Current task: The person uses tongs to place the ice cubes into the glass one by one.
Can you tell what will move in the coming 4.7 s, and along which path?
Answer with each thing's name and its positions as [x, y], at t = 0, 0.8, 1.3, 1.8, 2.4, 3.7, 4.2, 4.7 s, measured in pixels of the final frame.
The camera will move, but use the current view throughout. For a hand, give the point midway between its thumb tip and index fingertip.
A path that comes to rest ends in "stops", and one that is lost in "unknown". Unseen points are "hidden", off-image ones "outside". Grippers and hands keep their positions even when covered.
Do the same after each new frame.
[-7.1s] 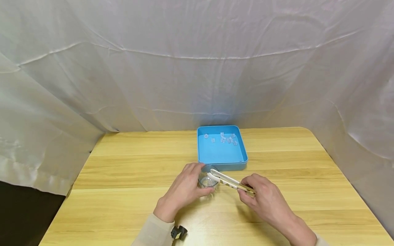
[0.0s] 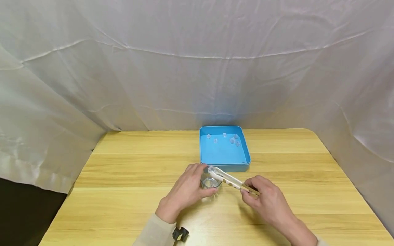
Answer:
white and gold tongs: [233, 181] [233, 182] [233, 182] [233, 182] [235, 184] [234, 182] [239, 180] [247, 166]
clear ice cube: [211, 169] [211, 170] [211, 170] [211, 170] [210, 173] [208, 182] stops
right hand: [244, 190] [245, 191] [245, 191] [245, 191] [246, 191] [244, 189] [249, 187] [257, 174]

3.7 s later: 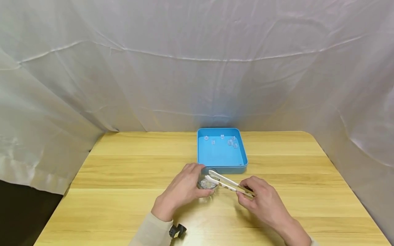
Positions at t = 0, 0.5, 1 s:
white and gold tongs: [231, 184] [236, 182] [243, 169]
right hand: [241, 192] [246, 190] [254, 177]

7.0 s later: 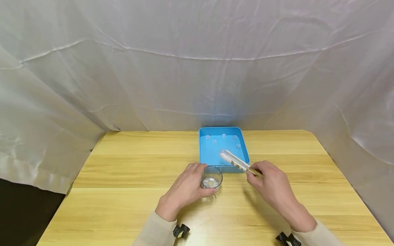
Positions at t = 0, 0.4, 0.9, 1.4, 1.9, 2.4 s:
white and gold tongs: [241, 164] [235, 182] [235, 188] stops
clear ice cube: [223, 153] [212, 169] [212, 176] [209, 182] stops
right hand: [250, 172] [246, 191] [246, 196] stops

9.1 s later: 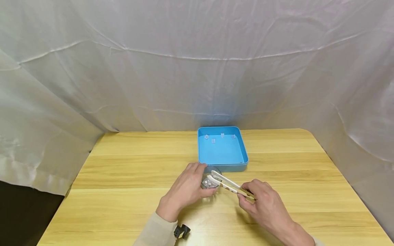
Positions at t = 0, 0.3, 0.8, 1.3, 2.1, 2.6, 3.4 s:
white and gold tongs: [232, 186] [232, 185] [232, 185] [232, 184] [242, 161] [246, 151] [243, 142]
right hand: [242, 193] [242, 193] [242, 193] [242, 192] [250, 169] [254, 159] [248, 147]

